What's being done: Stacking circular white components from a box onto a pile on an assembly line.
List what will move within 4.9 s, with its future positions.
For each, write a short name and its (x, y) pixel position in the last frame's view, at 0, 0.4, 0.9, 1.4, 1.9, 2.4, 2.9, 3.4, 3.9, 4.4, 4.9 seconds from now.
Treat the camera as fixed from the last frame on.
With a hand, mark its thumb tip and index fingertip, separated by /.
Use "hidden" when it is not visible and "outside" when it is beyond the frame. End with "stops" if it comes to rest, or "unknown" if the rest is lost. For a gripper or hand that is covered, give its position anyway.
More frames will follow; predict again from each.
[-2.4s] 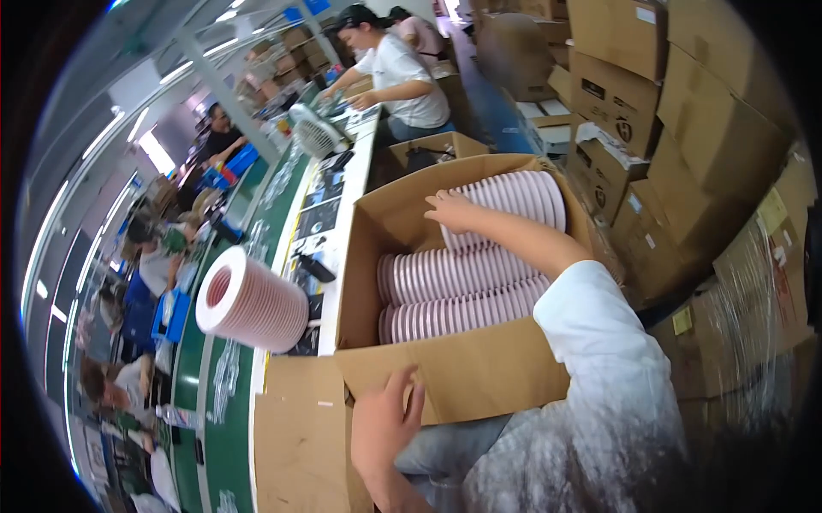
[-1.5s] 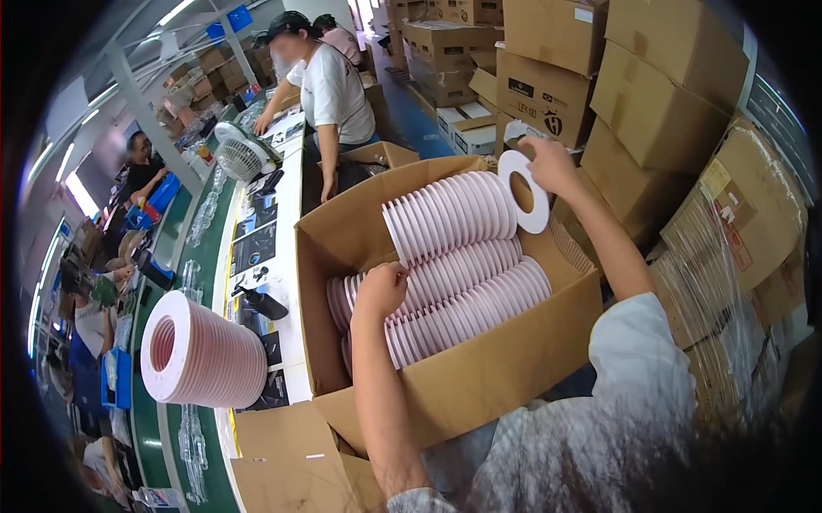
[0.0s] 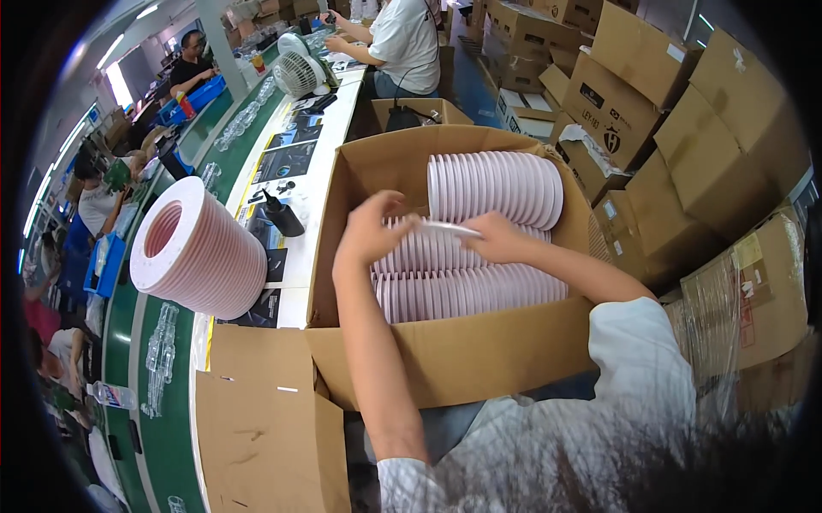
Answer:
white plastic ring: (443, 230) (464, 282) (427, 143) (151, 172) (145, 189) (159, 235) (173, 224) (176, 222) (162, 228) stops
white plastic ring: hidden hidden hidden hidden hidden hidden hidden hidden (552, 187) (552, 192) (525, 216)
left hand: (410, 219)/(403, 201) (374, 198)/(372, 193) (375, 206)/(371, 204) (394, 222)/(396, 220) (391, 228)/(397, 223) (388, 231)/(393, 225) (398, 223)/(397, 222) (395, 230)/(396, 227) (401, 256)/(400, 253) (394, 262)/(393, 259) (460, 239)/(452, 211)
right hand: (467, 245)/(462, 245) (493, 279)/(479, 276) (467, 145)/(459, 129) (180, 131)/(183, 100) (160, 149)/(157, 139) (169, 200)/(162, 190) (173, 202)/(162, 200) (180, 203)/(167, 191) (487, 179)/(480, 173) (570, 202)/(572, 202) (547, 184)/(550, 194)

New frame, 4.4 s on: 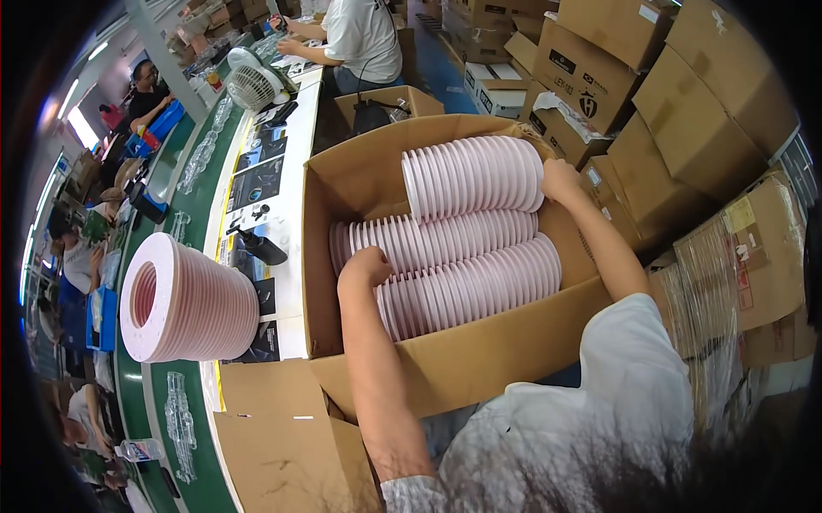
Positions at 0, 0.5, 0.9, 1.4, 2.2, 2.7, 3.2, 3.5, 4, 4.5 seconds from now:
white plastic ring: (534, 176) (510, 216) (410, 227) (407, 223) (412, 194) (449, 246) (409, 209) (391, 199) (117, 269) (141, 293)
left hand: (383, 270)/(381, 266) (446, 244)/(433, 215) (422, 241)/(389, 208) (364, 200)/(373, 205) (286, 245)/(300, 228) (312, 220)/(330, 212) (380, 200)/(359, 201) (361, 199)/(344, 200) (349, 198)/(343, 200) (364, 194)/(345, 200)
right hand: (553, 183)/(555, 181) (529, 175)/(533, 185) (438, 194)/(436, 210) (428, 210)/(425, 200) (449, 229)/(442, 218) (491, 280)/(486, 282) (424, 191)/(419, 180) (407, 162)/(384, 129) (156, 200)/(163, 174) (161, 243)/(161, 222)

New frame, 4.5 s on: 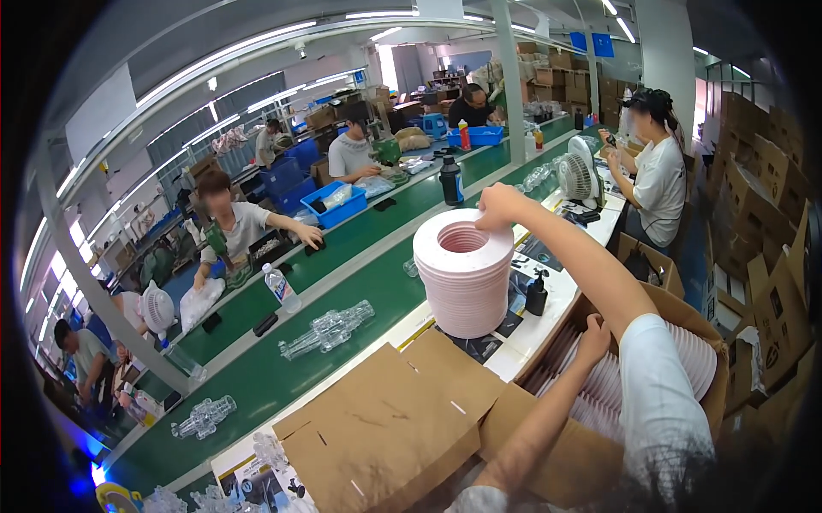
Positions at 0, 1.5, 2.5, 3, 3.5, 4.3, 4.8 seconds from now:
white plastic ring: hidden (704, 381) (644, 381) (628, 376) (613, 376) (628, 346) (609, 218)
left hand: (611, 320)/(594, 313) (594, 367)/(590, 365) (628, 369)/(634, 324) (613, 367)/(617, 343) (598, 317)/(595, 287) (608, 344)/(598, 320) (607, 318)/(596, 301)
right hand: (481, 227)/(487, 214) (708, 389)/(712, 387) (673, 385)/(671, 383) (629, 383)/(627, 378) (627, 412)/(622, 405) (641, 343)/(643, 330) (622, 206)/(623, 195)

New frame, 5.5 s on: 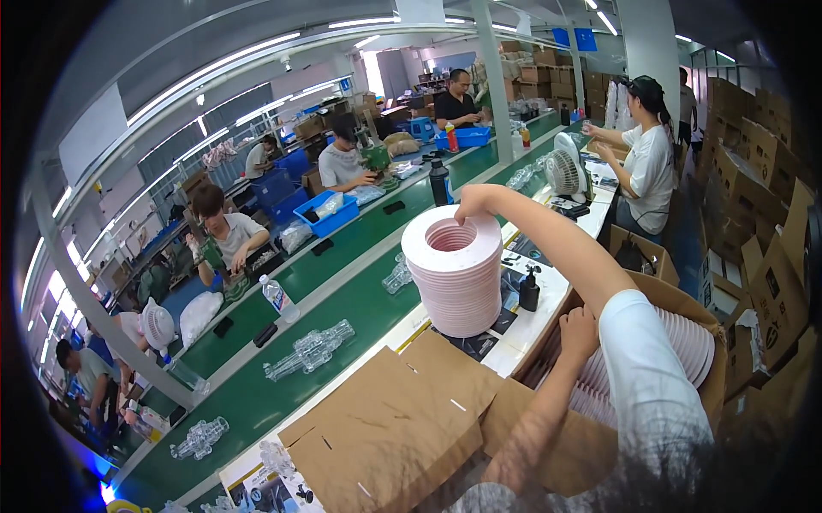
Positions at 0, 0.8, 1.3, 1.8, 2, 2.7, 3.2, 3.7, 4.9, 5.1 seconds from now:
white plastic ring: hidden hidden (704, 361) (700, 366) (707, 368) (634, 343) (607, 358) (611, 385) (607, 407) (614, 385)
left hand: (596, 320)/(590, 312) (593, 326)/(587, 312) (598, 334)/(595, 331) (591, 341)/(591, 339) (595, 344)/(594, 340) (630, 371)/(631, 358) (616, 342)/(615, 351) (622, 336)/(603, 360) (597, 304)/(596, 309) (613, 307)/(611, 313)
right hand: (458, 224)/(468, 215) (459, 230)/(468, 221) (683, 307)/(683, 300) (707, 364)/(710, 355) (721, 363)/(724, 348) (669, 331)/(671, 323) (639, 349)/(632, 348) (624, 382)/(618, 384) (631, 408)/(625, 404) (640, 413)/(635, 412)

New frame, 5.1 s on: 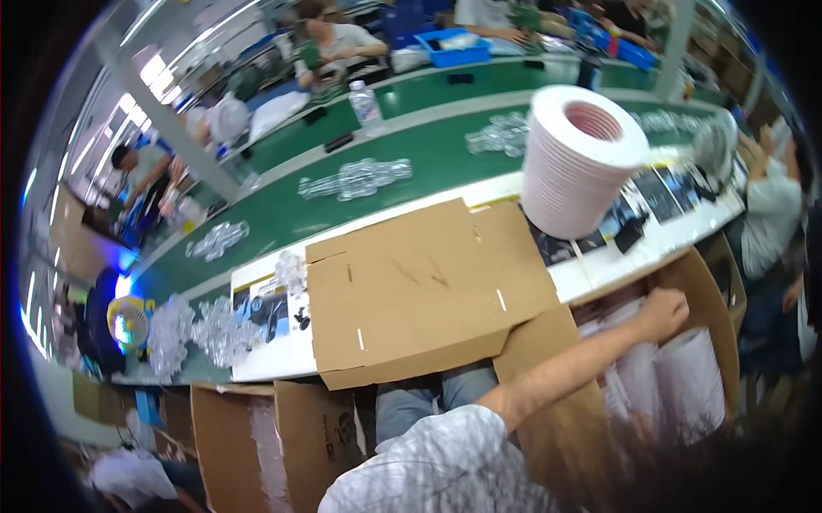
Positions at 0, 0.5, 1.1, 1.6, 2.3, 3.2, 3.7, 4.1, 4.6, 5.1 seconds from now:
white plastic ring: (634, 381) (686, 340) (728, 253) (586, 120) stops
white plastic ring: hidden hidden hidden hidden hidden (699, 434) (699, 434) (694, 437) (700, 419) (648, 364)
left hand: (687, 310)/(681, 314) (675, 332)/(675, 290) (675, 286)/(662, 266) (669, 304)/(659, 296) (656, 312)/(657, 298) (661, 319)/(654, 314) (655, 331)/(644, 326) (649, 336)/(640, 331) (661, 350)/(664, 330) (649, 344)/(651, 320)
right hand: (628, 424)/(626, 419) (696, 351)/(700, 343) (746, 249)/(760, 214) (602, 110)/(593, 87) (592, 113)/(584, 97) (603, 119)/(604, 76) (712, 427)/(723, 417) (702, 438)/(713, 436) (713, 437)/(725, 423) (656, 382)/(657, 372)

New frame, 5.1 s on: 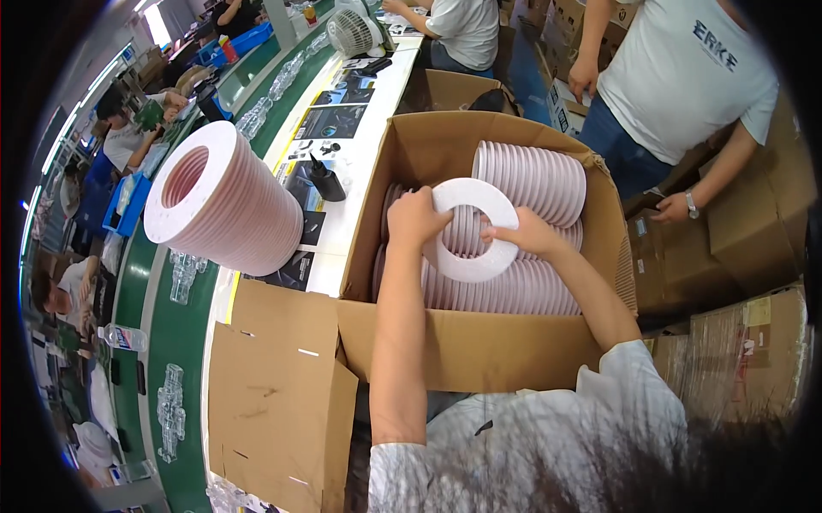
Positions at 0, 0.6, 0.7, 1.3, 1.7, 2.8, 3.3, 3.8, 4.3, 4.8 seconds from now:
white plastic ring: (469, 230) (461, 275) (469, 224) (480, 223) (471, 197) (182, 159) (200, 166) (198, 165) (181, 180) (181, 180)
left hand: (451, 216)/(432, 201) (398, 175)/(365, 149) (393, 174)/(364, 149) (408, 172)/(389, 151) (445, 193)/(419, 165) (416, 167)/(382, 152) (433, 171)/(404, 158) (431, 182)/(418, 166) (437, 183)/(417, 165) (436, 194)/(419, 176)
right hand: (492, 230)/(486, 222) (488, 269)/(485, 270) (496, 268)/(489, 267) (505, 248)/(497, 239) (494, 201)/(492, 187) (204, 134)/(200, 114) (213, 140)/(209, 119) (205, 149)/(201, 117) (555, 154)/(548, 122) (576, 195)/(587, 177)

